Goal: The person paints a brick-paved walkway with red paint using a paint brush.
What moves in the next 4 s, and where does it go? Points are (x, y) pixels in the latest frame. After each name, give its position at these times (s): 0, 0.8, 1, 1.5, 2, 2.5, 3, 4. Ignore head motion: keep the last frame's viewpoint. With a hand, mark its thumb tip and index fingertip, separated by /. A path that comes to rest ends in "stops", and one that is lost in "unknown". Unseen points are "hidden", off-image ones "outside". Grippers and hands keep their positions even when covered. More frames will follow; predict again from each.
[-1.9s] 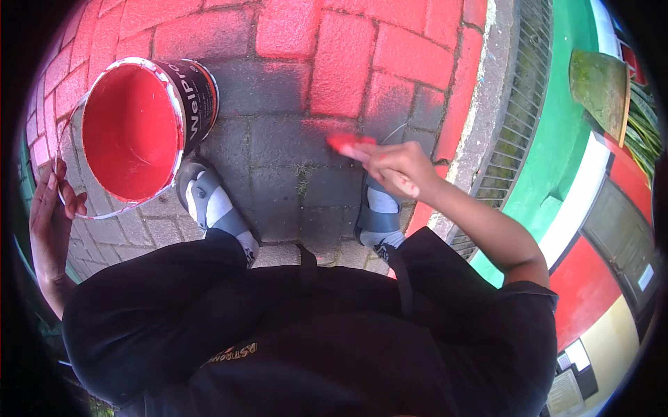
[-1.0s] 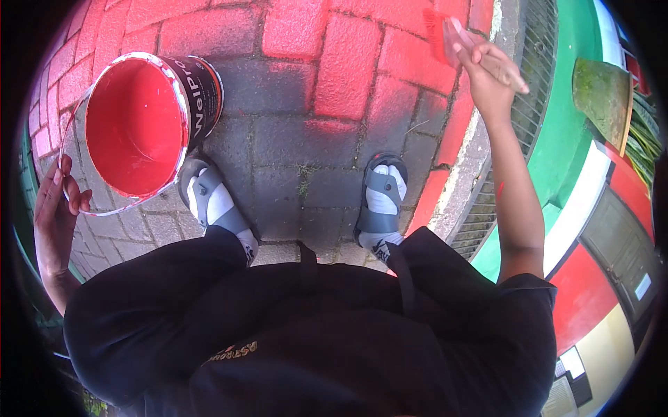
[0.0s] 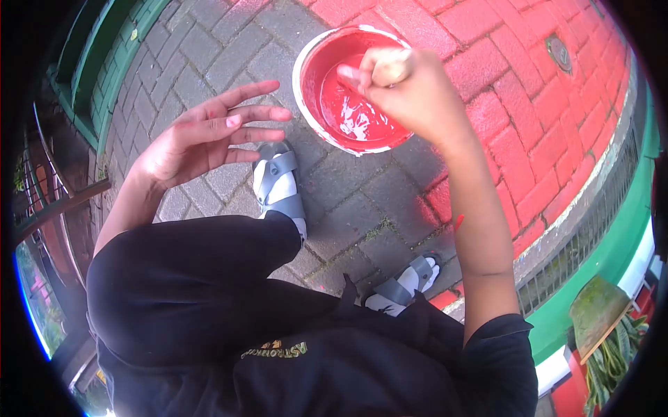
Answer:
paint brush with wooden handle: (365, 77) (442, 91) (474, 135) (487, 217) (485, 273) (467, 251) (491, 243) (471, 243)
bucket of red paint: (355, 90) (355, 90) (355, 90) (355, 90) (384, 106) (381, 108) (380, 110) (369, 94)
left hand: (248, 110)/(277, 87) (344, 8)/(313, 41) (364, 14)/(334, 35) (327, 7)/(320, 31) (368, 23)/(358, 49) (344, 18)/(354, 39) (350, 29)/(366, 46) (306, 37)/(330, 44)
right hand: (370, 79)/(378, 81) (458, 102)/(471, 106) (497, 143)/(502, 147) (495, 235)/(505, 223) (491, 283)/(491, 286) (460, 261)/(461, 266) (485, 251)/(489, 260) (466, 254)/(467, 264)

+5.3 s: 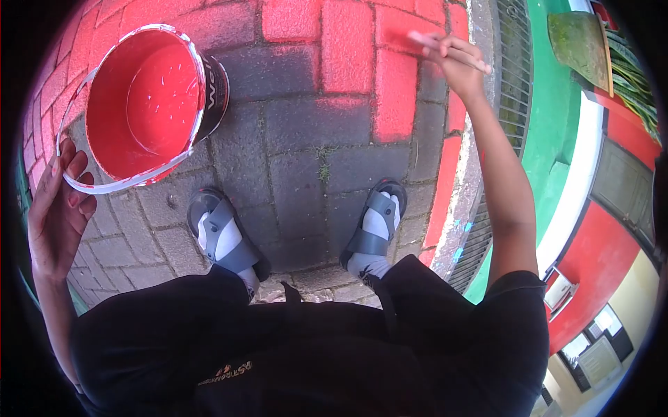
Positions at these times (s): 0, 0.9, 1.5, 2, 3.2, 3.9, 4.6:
paint brush with wooden handle: (430, 44) (403, 120) (434, 74) (458, 80) (449, 79) (442, 85) (464, 92)
left hand: (53, 166)/(75, 141) (53, 162)/(73, 134) (52, 159)/(73, 130) (52, 160)/(72, 134) (52, 163)/(72, 134) (53, 156)/(74, 127) (53, 152)/(74, 127)
right hand: (422, 62)/(435, 67) (405, 130)/(416, 140) (437, 81)/(439, 86) (457, 81)/(464, 87) (446, 80)/(459, 86) (450, 95)/(457, 103) (468, 91)/(482, 96)

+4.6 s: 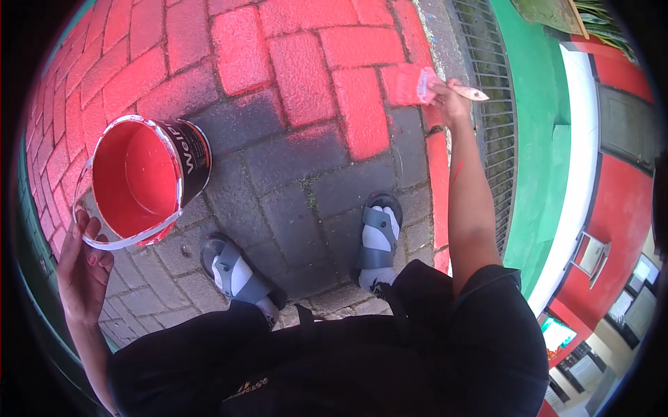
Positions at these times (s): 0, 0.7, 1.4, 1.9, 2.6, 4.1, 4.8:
paint brush with wooden handle: (428, 87) (396, 86) (406, 76) (432, 82) (444, 77) (402, 87) (435, 79)
right hand: (431, 84)/(447, 84) (393, 90)/(391, 90) (394, 85)/(394, 84) (435, 76)/(450, 80) (439, 75)/(455, 76) (399, 86)/(408, 96) (430, 77)/(446, 82)

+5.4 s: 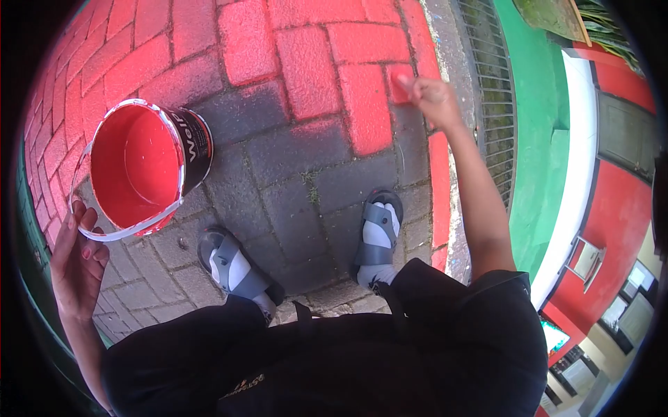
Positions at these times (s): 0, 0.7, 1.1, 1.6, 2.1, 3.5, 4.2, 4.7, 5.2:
paint brush with wooden handle: (408, 85) (433, 40) (395, 40) (379, 100) (330, 143) (426, 76) (410, 119) (438, 188) outside
bucket of red paint: (146, 165) (145, 162) (144, 162) (147, 163) (146, 164) (147, 163) (142, 165) (141, 167) (129, 171)
left hand: (71, 221)/(82, 200) (69, 217)/(82, 198) (69, 219)/(80, 199) (69, 215)/(82, 194) (68, 218)/(82, 197) (69, 216)/(81, 199) (64, 205)/(81, 183) (68, 192)/(83, 181) (86, 214)/(92, 195)
right hand: (419, 89)/(429, 95) (423, 40)/(428, 44) (393, 33)/(404, 40) (388, 99)/(390, 102) (337, 143)/(338, 149) (423, 85)/(430, 87) (430, 107)/(430, 108) (448, 174)/(441, 182) outside

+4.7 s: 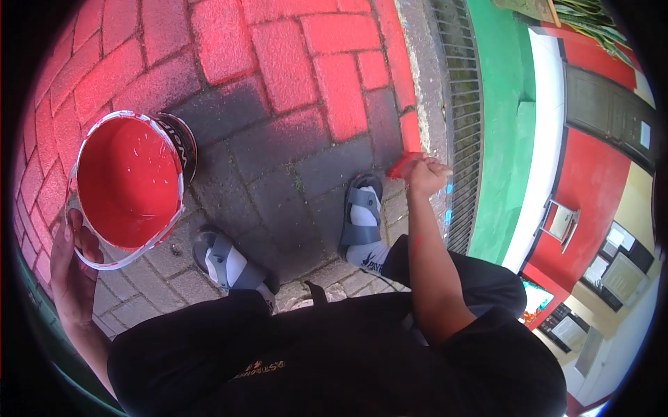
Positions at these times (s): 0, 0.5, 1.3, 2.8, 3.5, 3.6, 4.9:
paint brush with wooden handle: (414, 166) outside (99, 196) (400, 133) (393, 92) (393, 126) (398, 114)
bucket of red paint: (134, 180) (125, 187) (87, 266) (134, 177) stops
left hand: (62, 223)/(74, 207) (87, 242)/(87, 220) (88, 312)/(92, 262) (80, 242)/(77, 226) (81, 235)/(79, 215) (88, 213)/(87, 194) (77, 242)/(74, 222)
right hand: (422, 153)/(417, 160) outside (108, 196)/(115, 195) (408, 133)/(419, 139) (409, 89)/(406, 87) (412, 123)/(407, 120) (397, 112)/(410, 119)

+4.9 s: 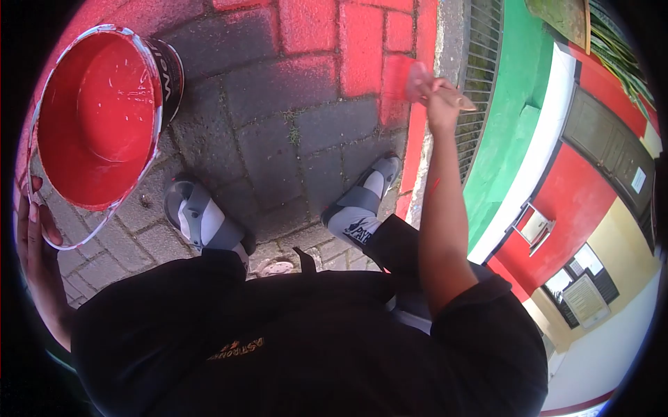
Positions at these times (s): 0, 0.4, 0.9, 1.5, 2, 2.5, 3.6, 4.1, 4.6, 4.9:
paint brush with wooden handle: (420, 83) (403, 76) (393, 77) (412, 83) (401, 92) (379, 95) (407, 93) (68, 141) (228, 48) (417, 109)
bucket of red paint: (106, 115) (104, 116) (101, 119) (99, 120) (95, 123) (93, 131) (104, 113) (51, 190) (86, 128) (99, 118)
right hand: (419, 81)/(432, 92) (410, 79)/(414, 86) (401, 83)/(403, 90) (417, 85)/(427, 92) (408, 90)/(421, 98) (390, 109)/(391, 118) (402, 102)/(417, 121) (83, 140)/(86, 135) (270, 42)/(302, 37) (426, 117)/(433, 120)

